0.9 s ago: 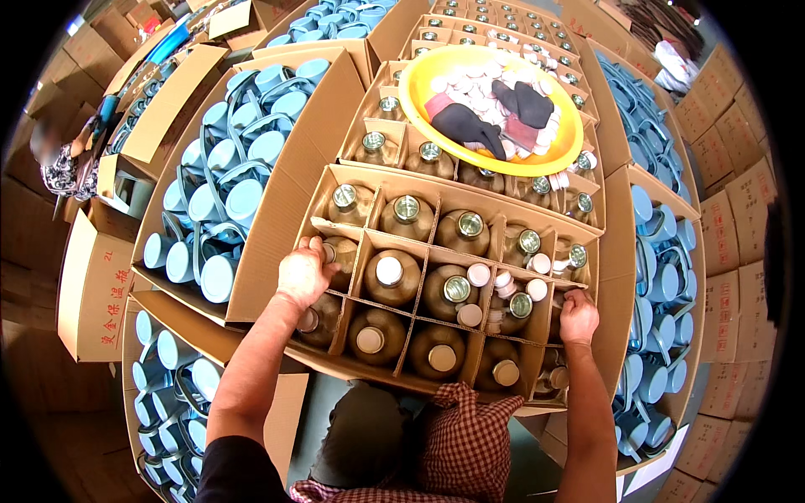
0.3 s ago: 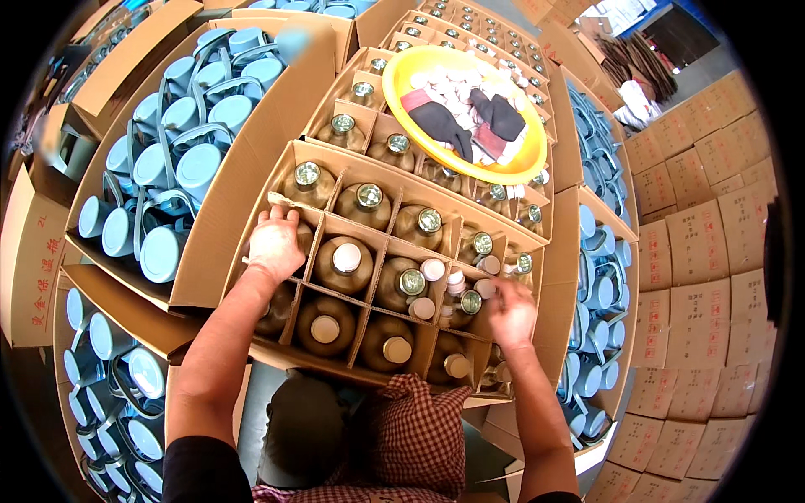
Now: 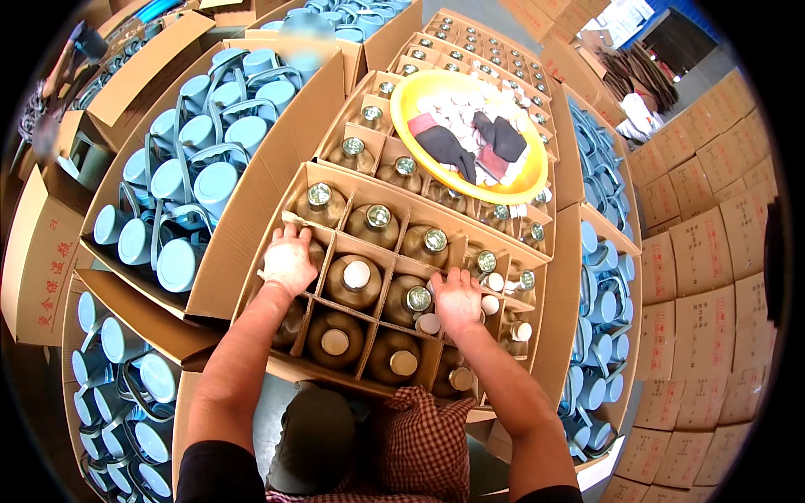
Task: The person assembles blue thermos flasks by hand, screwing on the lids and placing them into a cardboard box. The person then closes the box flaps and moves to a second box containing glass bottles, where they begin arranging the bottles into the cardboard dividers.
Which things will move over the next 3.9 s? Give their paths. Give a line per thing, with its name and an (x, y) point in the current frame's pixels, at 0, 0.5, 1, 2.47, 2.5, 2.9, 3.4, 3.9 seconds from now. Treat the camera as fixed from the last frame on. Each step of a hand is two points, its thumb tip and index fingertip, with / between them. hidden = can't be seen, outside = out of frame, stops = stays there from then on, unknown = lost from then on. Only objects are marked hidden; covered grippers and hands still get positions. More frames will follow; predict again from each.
white round bottle stopper: (457, 292) (457, 292) (457, 292) (457, 292) (457, 292) (457, 292) (457, 270) hidden
right hand: (440, 295)/(439, 280) (443, 230)/(437, 217) (422, 230)/(429, 230) (398, 289)/(402, 281) (397, 286)/(402, 280) (465, 296)/(471, 292) (452, 278)/(467, 267) (357, 216)/(372, 211)

